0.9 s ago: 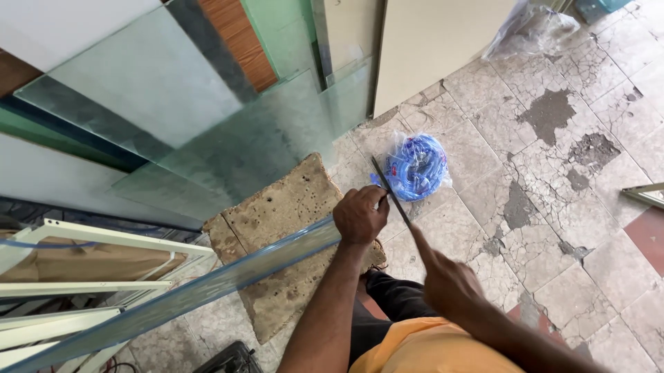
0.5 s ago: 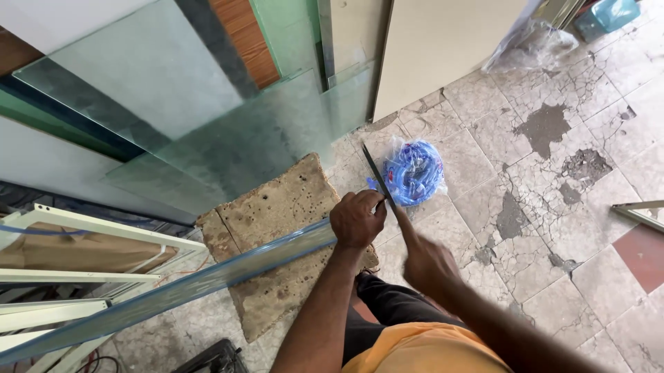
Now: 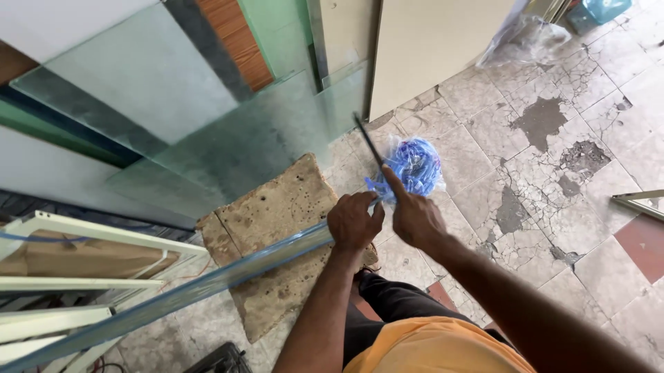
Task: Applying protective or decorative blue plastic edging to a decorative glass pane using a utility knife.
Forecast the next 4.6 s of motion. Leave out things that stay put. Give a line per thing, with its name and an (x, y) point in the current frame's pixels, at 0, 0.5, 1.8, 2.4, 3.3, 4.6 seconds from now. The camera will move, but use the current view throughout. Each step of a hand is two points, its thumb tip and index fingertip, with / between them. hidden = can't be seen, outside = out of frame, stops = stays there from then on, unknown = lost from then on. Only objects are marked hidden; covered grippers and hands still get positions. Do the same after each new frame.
hacksaw blade knife: (372, 148) (378, 161) (387, 201) (395, 205) (405, 212) (441, 266)
left hand: (380, 202)/(376, 194) (381, 200)/(376, 195) (381, 203)/(377, 199) (382, 203)/(379, 198) (379, 207)/(374, 201) (372, 224)/(374, 200)
right hand: (399, 205)/(389, 170) (400, 214)/(396, 176) (441, 238)/(400, 199) (438, 246)/(406, 205) (456, 250)/(419, 213) (468, 279)/(446, 260)

